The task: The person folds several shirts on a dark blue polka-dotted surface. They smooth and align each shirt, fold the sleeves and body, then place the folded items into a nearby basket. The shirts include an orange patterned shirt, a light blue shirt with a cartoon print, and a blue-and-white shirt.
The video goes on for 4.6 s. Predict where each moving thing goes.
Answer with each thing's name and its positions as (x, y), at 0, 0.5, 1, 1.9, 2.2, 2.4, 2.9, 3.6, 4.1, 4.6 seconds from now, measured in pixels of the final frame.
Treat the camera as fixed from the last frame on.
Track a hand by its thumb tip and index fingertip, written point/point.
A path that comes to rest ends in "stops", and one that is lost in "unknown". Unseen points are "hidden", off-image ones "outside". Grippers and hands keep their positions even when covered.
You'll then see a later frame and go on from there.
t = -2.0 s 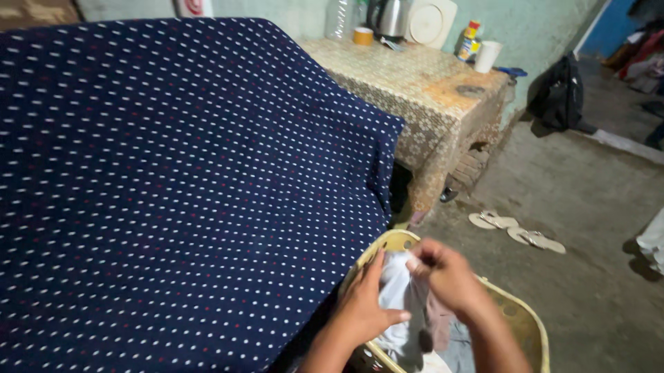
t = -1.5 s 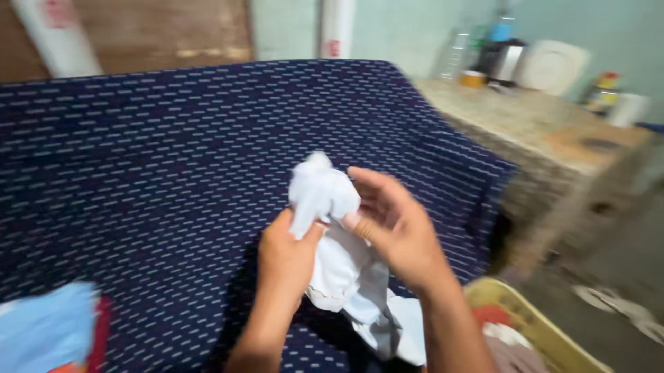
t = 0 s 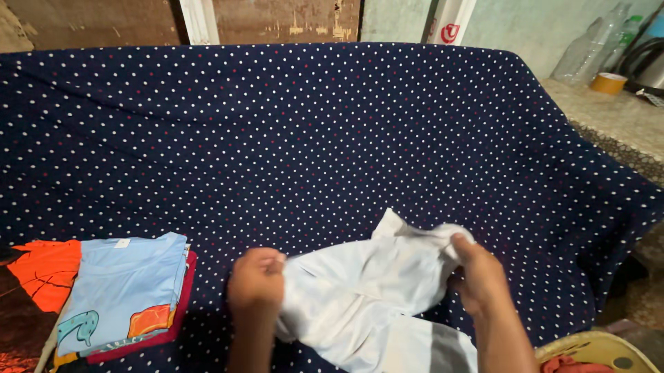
blue-and-white jersey shirt: (371, 295) (361, 298) (359, 302) (339, 319) (349, 304) (350, 298) (358, 307) (358, 300) (365, 298) (354, 296)
left hand: (276, 257)/(270, 253) (369, 296)/(365, 302) (374, 303)/(372, 297) (320, 245)/(329, 244) (322, 291)/(313, 278) (298, 256)/(302, 247) (324, 268)/(317, 259) (322, 279)/(315, 271) (359, 288)/(350, 269) (338, 264)/(335, 233)
right hand: (459, 238)/(445, 239) (392, 321)/(396, 333) (399, 315)/(399, 306) (341, 285)/(343, 244) (372, 237)/(362, 233) (390, 229)/(383, 229) (393, 241)/(394, 235) (386, 234)/(378, 229) (390, 236)/(378, 229) (364, 265)/(359, 255)

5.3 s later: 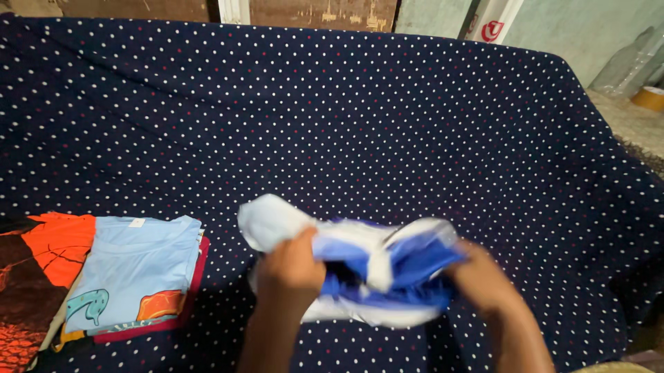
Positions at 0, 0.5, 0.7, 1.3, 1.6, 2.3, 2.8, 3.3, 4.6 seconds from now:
blue-and-white jersey shirt: (363, 267) (372, 283) (378, 286) (368, 292) (375, 296) (380, 282) (363, 288) (383, 288) (361, 288)
left hand: (312, 248)/(316, 221) (331, 254)/(332, 246) (361, 297)/(337, 248) (348, 254)/(355, 242) (373, 286)/(372, 269) (385, 285)/(382, 251) (359, 254)/(356, 231) (383, 287)/(383, 268) (337, 267)/(348, 243)
right hand: (439, 261)/(422, 251) (419, 255)/(406, 252) (409, 246)/(393, 255) (394, 281)/(389, 268) (412, 262)/(396, 256) (407, 254)/(394, 248) (388, 281)/(385, 266) (406, 250)/(392, 247) (441, 234)/(427, 246)

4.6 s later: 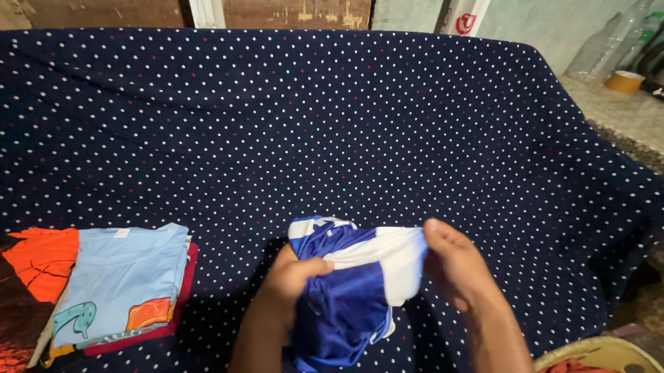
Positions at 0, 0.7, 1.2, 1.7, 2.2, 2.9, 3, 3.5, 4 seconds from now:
blue-and-white jersey shirt: (351, 285) (362, 294) (353, 289) (367, 274) (359, 293) (359, 286) (365, 285) (371, 286) (373, 284)
left hand: (326, 266)/(336, 241) (357, 271)/(360, 254) (329, 271)/(344, 253) (311, 252)/(315, 233) (326, 262)/(342, 244) (321, 267)/(326, 246) (324, 262)/(331, 250) (283, 237)/(286, 231) (277, 237)/(267, 211)
right hand: (426, 226)/(413, 239) (403, 231)/(408, 231) (386, 270)/(380, 262) (499, 219)/(494, 217) (427, 239)/(427, 230) (439, 218)/(427, 219) (456, 216)/(442, 217) (539, 231)/(530, 227) (506, 224)/(499, 220)

